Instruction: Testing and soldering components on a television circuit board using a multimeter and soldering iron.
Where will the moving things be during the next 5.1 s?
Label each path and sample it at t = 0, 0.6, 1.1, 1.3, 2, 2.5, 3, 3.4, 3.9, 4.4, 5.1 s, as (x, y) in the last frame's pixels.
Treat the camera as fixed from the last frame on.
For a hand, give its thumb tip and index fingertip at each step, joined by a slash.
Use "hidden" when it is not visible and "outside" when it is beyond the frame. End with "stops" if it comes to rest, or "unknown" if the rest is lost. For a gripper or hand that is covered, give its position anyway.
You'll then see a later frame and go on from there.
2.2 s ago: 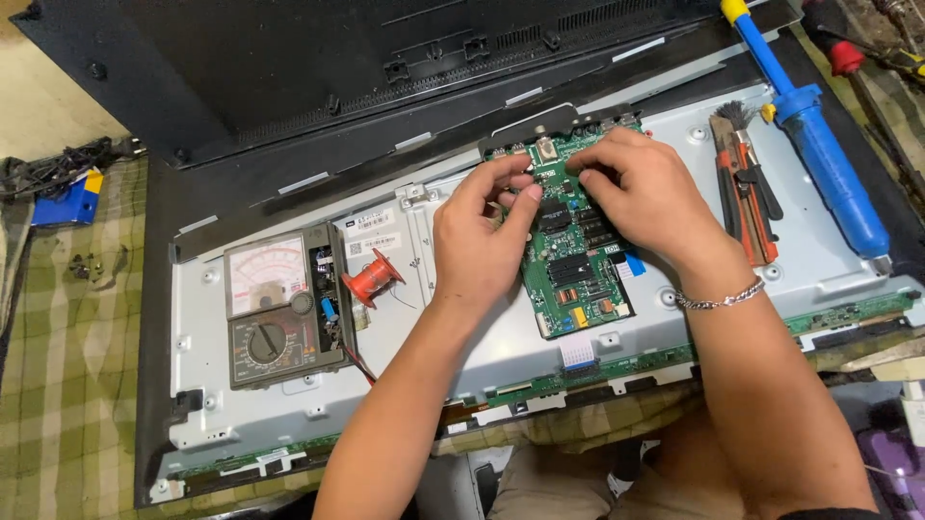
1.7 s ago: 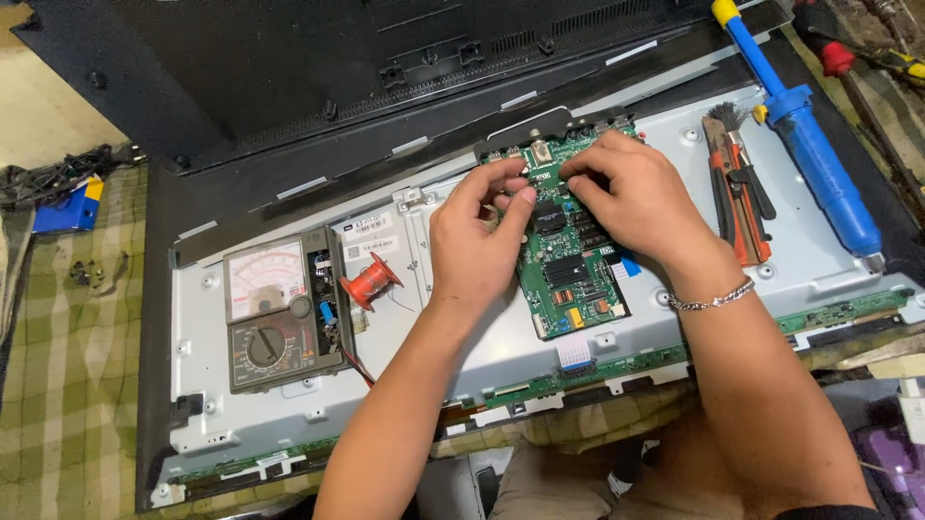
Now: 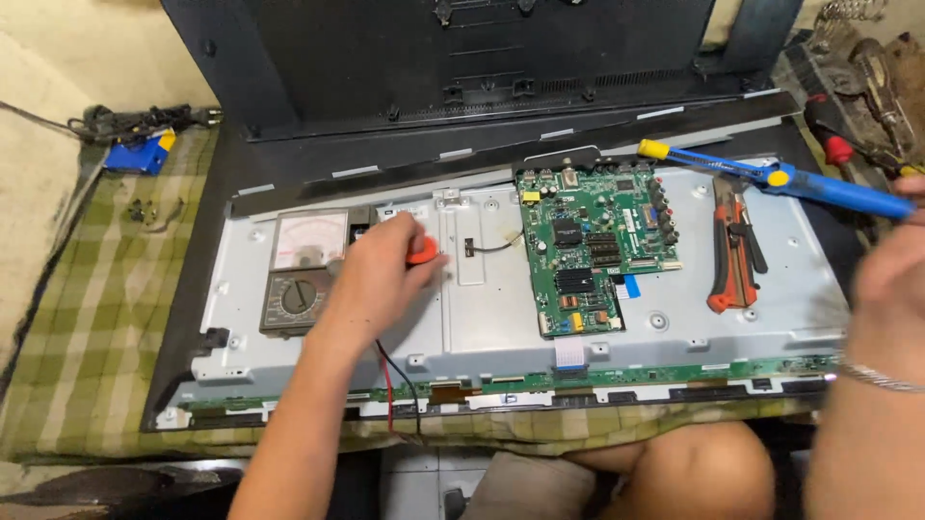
red solder wire spool: (419, 251) (585, 252) (563, 259) (563, 253) (544, 228) (543, 234) (541, 236) (541, 235) (541, 237) (473, 192) (396, 213)
orange-handled soldering iron: hidden (679, 209) (725, 209) (719, 210) (740, 274) (726, 282) (720, 280) (718, 279) (718, 280) (762, 271) (811, 262)
green TV main circuit board: (590, 243) (590, 243) (590, 243) (590, 243) (590, 243) (590, 243) (590, 243) (590, 243) (590, 243) (590, 243) (609, 241)
left hand: (436, 264)/(416, 251) (615, 253)/(606, 218) (593, 237)/(599, 226) (589, 219)/(603, 208) (562, 191)/(567, 189) (561, 192)/(563, 190) (561, 195)/(563, 191) (561, 196)/(562, 191) (562, 197)/(563, 194) (501, 164)/(499, 144) (595, 178)/(563, 167)
right hand: outside/(915, 171) (645, 232)/(671, 215) (690, 225)/(714, 213) (681, 231)/(706, 218) (738, 268)/(736, 256) (724, 276)/(719, 262) (714, 273)/(711, 261) (712, 268)/(710, 260) (710, 272)/(708, 259) (776, 283)/(775, 259) (766, 281)/(794, 261)

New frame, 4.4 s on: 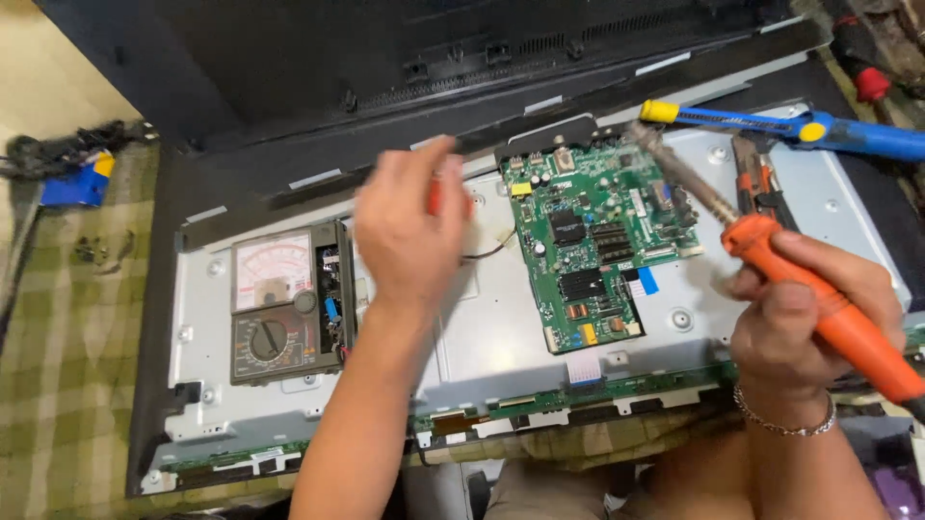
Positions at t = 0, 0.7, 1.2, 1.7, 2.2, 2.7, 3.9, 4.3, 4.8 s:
red solder wire spool: (435, 195) (361, 218) stops
orange-handled soldering iron: (781, 263) (844, 253) (873, 255) (818, 271) (712, 238) (782, 270) (798, 244) (742, 287) (722, 290)
green TV main circuit board: (590, 235) (603, 232) (606, 224) (562, 217) (527, 283) (557, 308) (567, 258) (572, 261) (572, 264)
left hand: (452, 168)/(447, 144) (578, 157)/(541, 148) (583, 141)/(519, 123) (464, 220)/(473, 233) (523, 350)/(505, 324) (562, 437)/(570, 410) (550, 274)/(549, 267) stops
right hand: (800, 280)/(796, 246) (787, 278)/(821, 255) (822, 281)/(852, 255) (752, 304)/(790, 271) (654, 282)/(689, 232) (765, 318)/(769, 266) (831, 264)/(797, 252) (790, 276)/(768, 271) (757, 279)/(744, 272)

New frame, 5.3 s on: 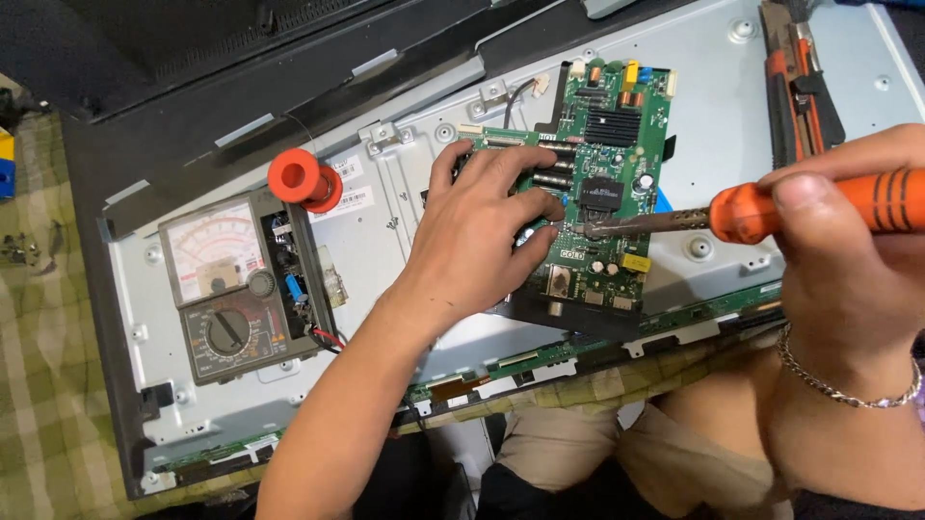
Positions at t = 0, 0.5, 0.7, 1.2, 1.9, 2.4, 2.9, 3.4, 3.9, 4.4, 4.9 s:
orange-handled soldering iron: (766, 209) (827, 203) (835, 214) (815, 212) (814, 205) (816, 203) (822, 206) (822, 208) (835, 204) (857, 204) (825, 211)
green TV main circuit board: (572, 198) (588, 209) (588, 218) (582, 218) stops
right hand: (802, 190)/(794, 182) (784, 186)/(797, 195) (778, 196)/(795, 204) (769, 192)/(777, 197) (769, 180)/(779, 193) (775, 177)/(779, 188) (776, 183)/(780, 196) (779, 181)/(782, 195) (794, 177)/(799, 187) (811, 178)/(824, 191) (778, 187)/(788, 199)

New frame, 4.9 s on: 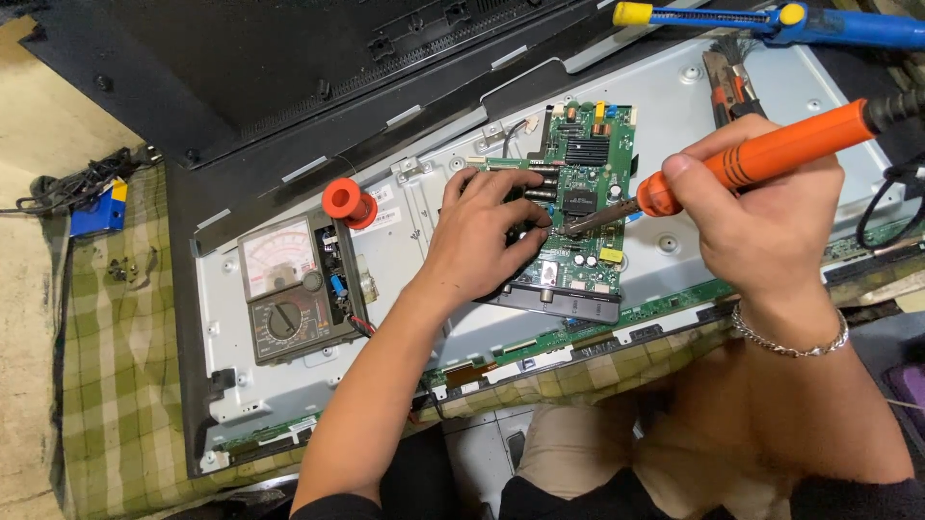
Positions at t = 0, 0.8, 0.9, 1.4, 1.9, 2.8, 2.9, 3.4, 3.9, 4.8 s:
orange-handled soldering iron: (708, 176) (702, 178) (701, 178) (731, 170) (707, 180) (704, 178) (712, 179) (713, 180) (708, 181) (769, 171)
right hand: (676, 164)/(683, 171) (674, 165)/(681, 171) (674, 165)/(681, 173) (699, 157)/(714, 162) (675, 169)/(685, 173) (675, 168)/(684, 174) (679, 167)/(691, 175) (679, 169)/(692, 175) (680, 172)/(687, 175) (811, 147)/(794, 149)

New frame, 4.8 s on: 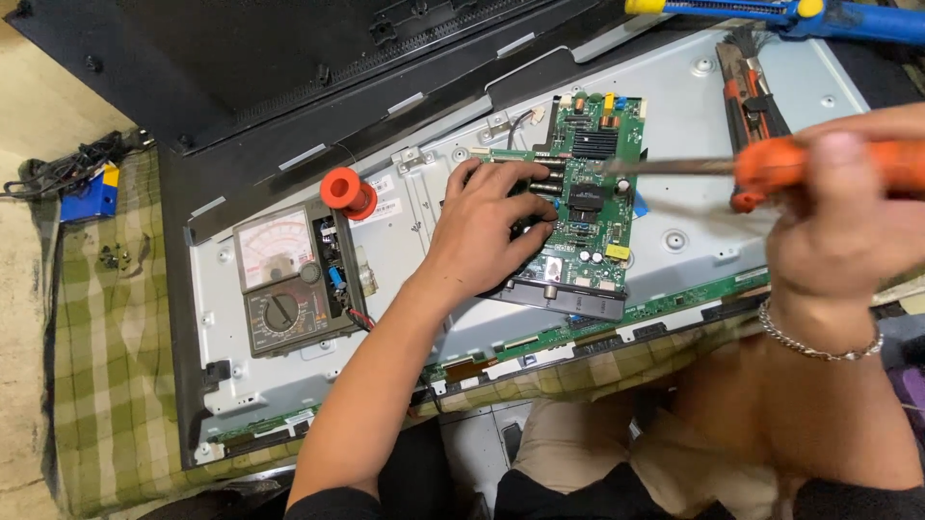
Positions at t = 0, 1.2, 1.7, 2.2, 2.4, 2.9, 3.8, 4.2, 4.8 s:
red solder wire spool: (348, 192) (348, 192) (360, 201) (547, 277) (570, 273) (441, 241) (442, 260) (452, 262) (453, 262)
orange-handled soldering iron: (795, 166) (663, 143) (696, 142) (668, 186) (656, 206) (775, 123) (687, 87) (631, 117) (600, 120)
green TV main circuit board: (567, 205) (546, 210) (550, 217) stops
left hand: (545, 231)/(547, 224) (474, 167)/(464, 133) (378, 221)/(352, 173) (547, 261)/(550, 230) (576, 265)/(581, 237) (450, 213)/(465, 206) (465, 237)/(461, 239) (475, 239)/(470, 240) (474, 238)/(471, 239)
right hand: (842, 143)/(823, 144) (621, 203)/(645, 144) (651, 196)/(678, 144) (623, 249)/(651, 194) (626, 238)/(644, 211) (770, 170)/(778, 119) (712, 38)/(695, 46) (634, 66)/(631, 67) (589, 72)/(593, 70)

